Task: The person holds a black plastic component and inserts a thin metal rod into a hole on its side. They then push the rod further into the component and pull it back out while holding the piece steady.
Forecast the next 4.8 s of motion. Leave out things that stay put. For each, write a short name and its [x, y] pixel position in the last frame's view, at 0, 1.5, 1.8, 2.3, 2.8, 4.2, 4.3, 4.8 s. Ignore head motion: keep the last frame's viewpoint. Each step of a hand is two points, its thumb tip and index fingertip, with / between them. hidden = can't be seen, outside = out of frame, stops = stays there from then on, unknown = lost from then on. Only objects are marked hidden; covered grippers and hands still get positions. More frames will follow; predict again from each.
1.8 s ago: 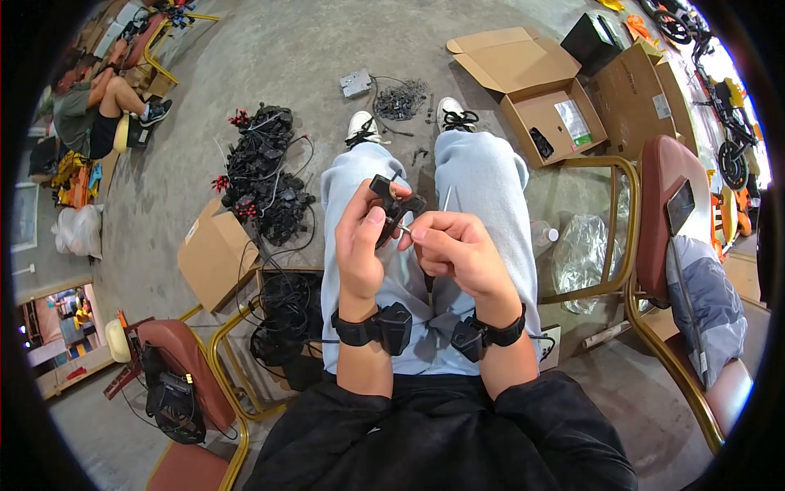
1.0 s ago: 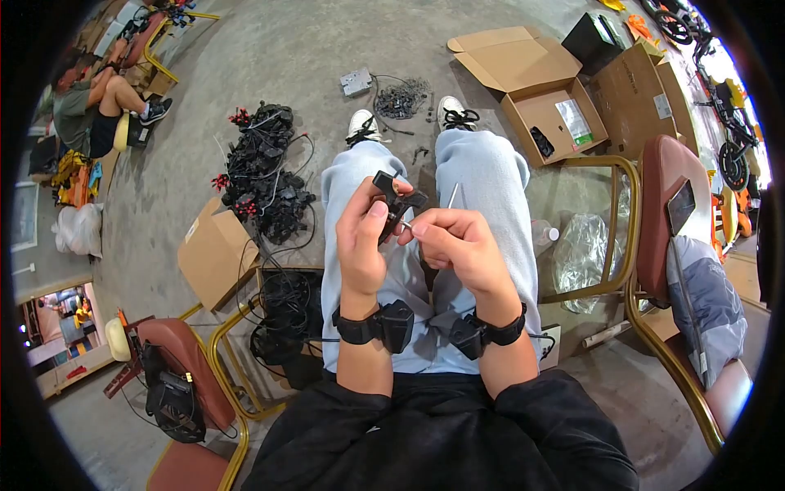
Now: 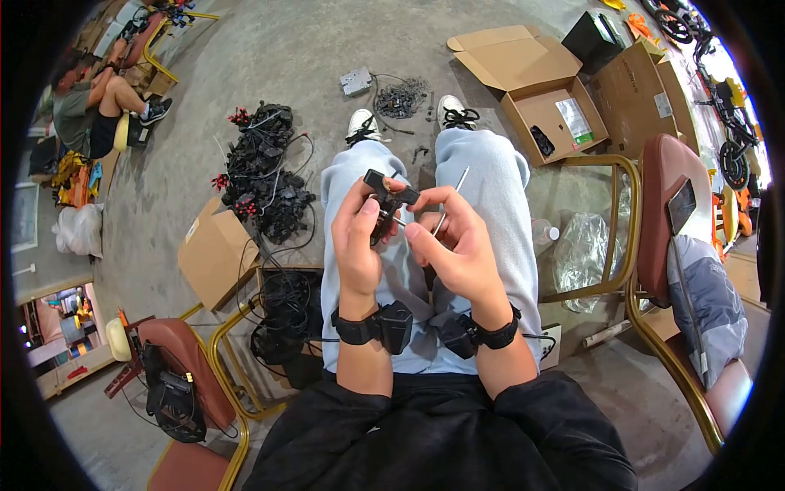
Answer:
thin L-shaped metal rod (hex key): [445, 211] [442, 229] [445, 230] [445, 225] [441, 230] [451, 220] stops
left hand: [370, 201]/[396, 187] [353, 211]/[382, 191] [353, 213]/[382, 191] [360, 212]/[387, 194] [362, 214]/[389, 197] [372, 203]/[399, 188] stops
right hand: [411, 231]/[413, 227] [401, 258]/[398, 230] [402, 254]/[398, 232] [410, 251]/[400, 238] [408, 247]/[397, 241] [411, 240]/[403, 228] [410, 237]/[407, 220] [410, 245]/[400, 233]

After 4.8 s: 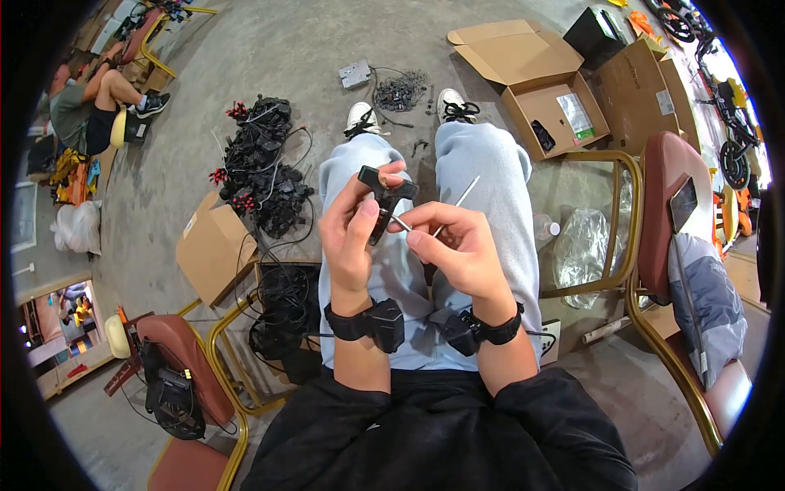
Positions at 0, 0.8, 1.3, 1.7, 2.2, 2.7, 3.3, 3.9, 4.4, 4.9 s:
black plastic component: [385, 201] [381, 208] [396, 207] [389, 204] [400, 207] [390, 203] [398, 207] [390, 205] [398, 207] [390, 206]
left hand: [367, 200]/[393, 181] [360, 209]/[385, 192] [378, 203]/[398, 187] [373, 196]/[395, 191] [384, 200]/[404, 192] [372, 195]/[394, 187] [381, 201]/[401, 193] [372, 198]/[393, 188] [379, 203]/[399, 190] [372, 203]/[393, 192]
right hand: [410, 239]/[399, 228] [418, 247]/[408, 238] [417, 233]/[408, 231] [422, 226]/[414, 227] [423, 225]/[414, 232] [418, 229]/[411, 228] [418, 228]/[411, 235] [412, 232]/[405, 233] [418, 229]/[410, 231] [413, 233]/[406, 229]

